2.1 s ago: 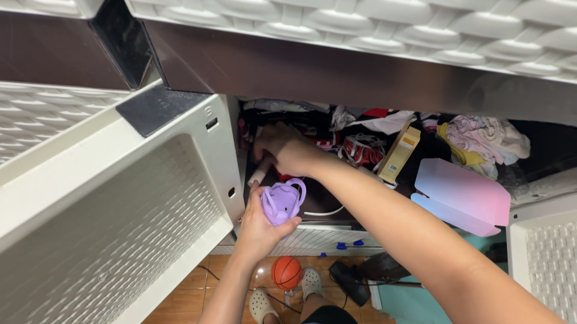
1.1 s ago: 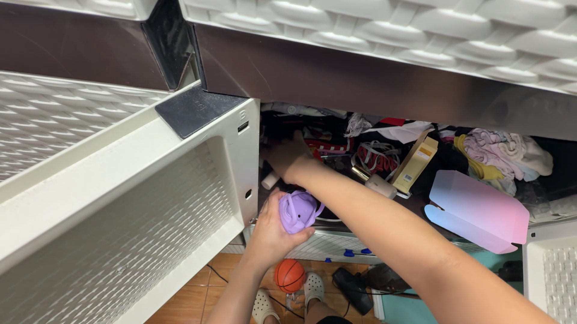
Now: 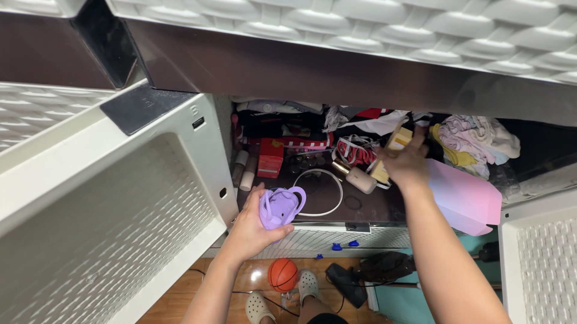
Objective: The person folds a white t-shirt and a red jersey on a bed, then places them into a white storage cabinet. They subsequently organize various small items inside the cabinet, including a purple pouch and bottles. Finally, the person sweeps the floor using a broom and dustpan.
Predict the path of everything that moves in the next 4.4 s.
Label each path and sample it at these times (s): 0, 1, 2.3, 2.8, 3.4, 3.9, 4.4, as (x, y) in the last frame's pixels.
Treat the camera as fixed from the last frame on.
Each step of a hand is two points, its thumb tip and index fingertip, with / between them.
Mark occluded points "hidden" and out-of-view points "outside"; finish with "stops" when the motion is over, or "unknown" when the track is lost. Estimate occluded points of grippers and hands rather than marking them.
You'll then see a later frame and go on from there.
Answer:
purple silicone pouch: (279, 207) (246, 239) (256, 255) (264, 252) (268, 259) (269, 253) (274, 248)
yellow cosmetic box: (395, 148) (222, 212) stops
beige bottle with gold cap: (357, 177) (357, 177) (221, 206) (196, 234) stops
pink and blue cardboard box: (464, 198) (464, 198) (464, 198) (464, 198) (464, 198) (451, 269) (427, 266)
left hand: (291, 228)/(264, 189) (269, 261)/(238, 213) (269, 278)/(256, 231) (274, 283)/(270, 230) (276, 288)/(272, 233) (277, 284)/(273, 225) (281, 274)/(286, 224)
right hand: (382, 150)/(424, 126) (291, 183)/(292, 162) (224, 203)/(226, 182) (322, 203)/(331, 196) (331, 191)/(336, 183) (388, 254)/(404, 193) (414, 276)/(430, 203)

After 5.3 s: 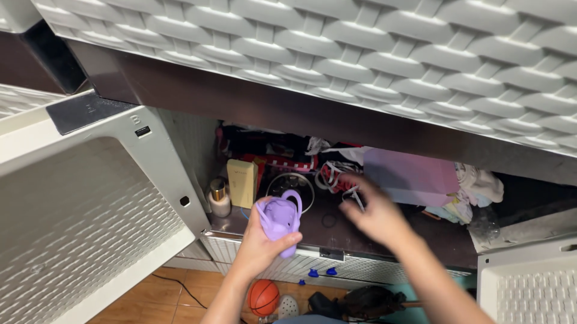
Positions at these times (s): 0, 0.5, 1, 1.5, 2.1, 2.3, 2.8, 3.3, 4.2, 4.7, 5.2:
purple silicone pouch: (280, 220) (271, 235) (244, 251) (250, 250) (234, 253) (238, 252) (266, 245) (280, 234) (286, 231) (281, 238) (282, 233)
white headband: (290, 192) (290, 192) (281, 182) (354, 230) (373, 199) stops
left hand: (300, 235)/(271, 196) (264, 217)/(258, 208) (236, 236)/(244, 216) (238, 238)/(248, 215) (224, 239)/(231, 216) (225, 240)/(230, 217) (256, 237)/(255, 217) (271, 229)/(268, 222) (281, 237)/(278, 215) (276, 237)/(274, 218) (278, 228)/(270, 215)
right hand: (343, 208)/(344, 175) (287, 255)/(277, 235) (305, 185)/(305, 173) (352, 205)/(354, 199) (285, 199)/(288, 194) (260, 143)/(263, 134) (293, 203)/(292, 181) (293, 200)/(281, 178) (291, 189)/(287, 178) (292, 193)/(285, 180) (292, 195)/(280, 188)

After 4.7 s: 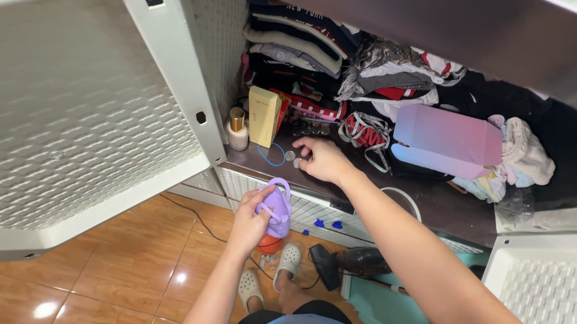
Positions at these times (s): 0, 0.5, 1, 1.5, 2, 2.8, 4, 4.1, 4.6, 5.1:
silver coins: (294, 159) (289, 161) (277, 170) (280, 171) hidden hidden hidden hidden hidden hidden
left hand: (270, 208)/(274, 187) (276, 198)/(273, 181) (277, 200)/(271, 182) (274, 202)/(273, 181) (273, 207)/(274, 187) (272, 208)/(274, 187) (271, 203)/(268, 184) (272, 205)/(268, 187) stops
right hand: (300, 165)/(297, 148) (298, 168)/(285, 157) (315, 150)/(301, 133) (308, 203)/(287, 175) (306, 152)/(296, 124) (290, 163)/(289, 153) (287, 165)/(294, 166) (293, 139)/(302, 130) (293, 164)/(299, 152) (286, 138)/(292, 133)

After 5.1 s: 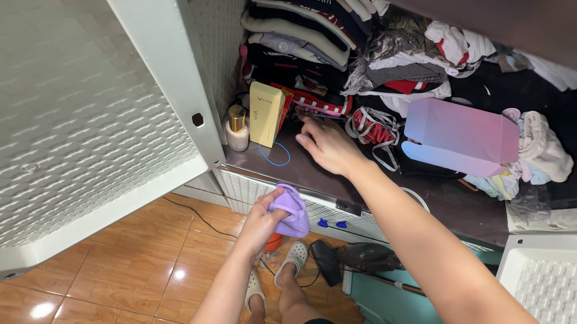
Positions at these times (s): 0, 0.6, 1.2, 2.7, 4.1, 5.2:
right hand: (301, 140)/(307, 134) (289, 140)/(295, 114) (298, 184)/(298, 155) (322, 127)/(318, 115) (312, 146)/(299, 130) (326, 121)/(316, 108)

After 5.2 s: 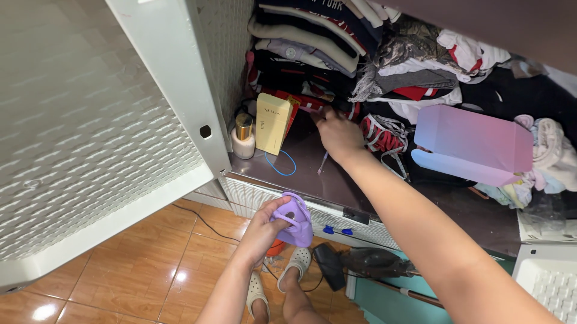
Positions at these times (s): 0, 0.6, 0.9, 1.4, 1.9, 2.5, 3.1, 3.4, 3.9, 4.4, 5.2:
purple silicone pouch: (294, 221) (300, 225) (298, 230) (290, 233) (283, 230) (225, 277) (201, 102) (186, 137) (164, 138) stops
yellow cosmetic box: (272, 123) (272, 123) (272, 123) (272, 123) (272, 123) (272, 123) (272, 123) (272, 123) (216, 152) (192, 166) (192, 166)
beige bottle with gold cap: (243, 138) (243, 138) (243, 138) (243, 138) (243, 138) (243, 138) (229, 160) (227, 167) (219, 154) (264, 139) (312, 122)
thin purple makeup brush: (323, 162) (318, 173) (306, 145) (295, 158) (295, 121) (295, 121) (295, 121) (295, 121) hidden hidden hidden
left hand: (288, 223)/(292, 200) (290, 221)/(293, 198) (290, 217)/(292, 196) (285, 222)/(289, 199) (274, 224)/(279, 201) (264, 222)/(251, 193) (253, 191)/(229, 164) (245, 187)/(213, 153) (228, 161)/(213, 160) (237, 156)/(218, 152) (200, 191)/(199, 176)
right hand: (324, 126)/(313, 113) (329, 153)/(323, 151) (301, 184)/(295, 179) (311, 158)/(308, 141) (333, 151)/(336, 147) (281, 218)/(282, 204) (273, 86)/(262, 67) (251, 109)/(233, 93) (242, 169)/(276, 101) (241, 194)/(249, 174) (296, 131)/(312, 120)

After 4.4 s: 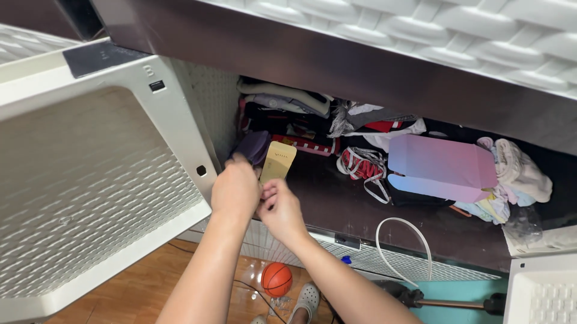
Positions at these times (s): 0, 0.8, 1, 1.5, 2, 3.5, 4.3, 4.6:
beige bottle with gold cap: (280, 155) (319, 144) (282, 125) stops
white headband: (404, 249) (404, 249) (404, 249) (404, 249) (404, 249) (377, 141) (491, 145) (514, 142)
white woven-pattern cabinet door: (90, 180) (90, 180) (90, 180) (86, 144) (142, 175) (64, 237) (139, 245) (139, 245)
left hand: (257, 168)/(240, 164) (223, 197)/(221, 184) (163, 236)/(168, 230) (27, 251)/(43, 234) (170, 284)/(181, 275) (301, 264)/(254, 233) (272, 278)/(292, 248) (236, 304)/(238, 271)
right hand: (257, 203)/(264, 185) (305, 151)/(319, 142) (306, 158)/(315, 140) (283, 206)/(275, 197) (268, 247)/(265, 245) (354, 143)/(344, 146) (480, 165)/(482, 149) (394, 173)/(396, 160)

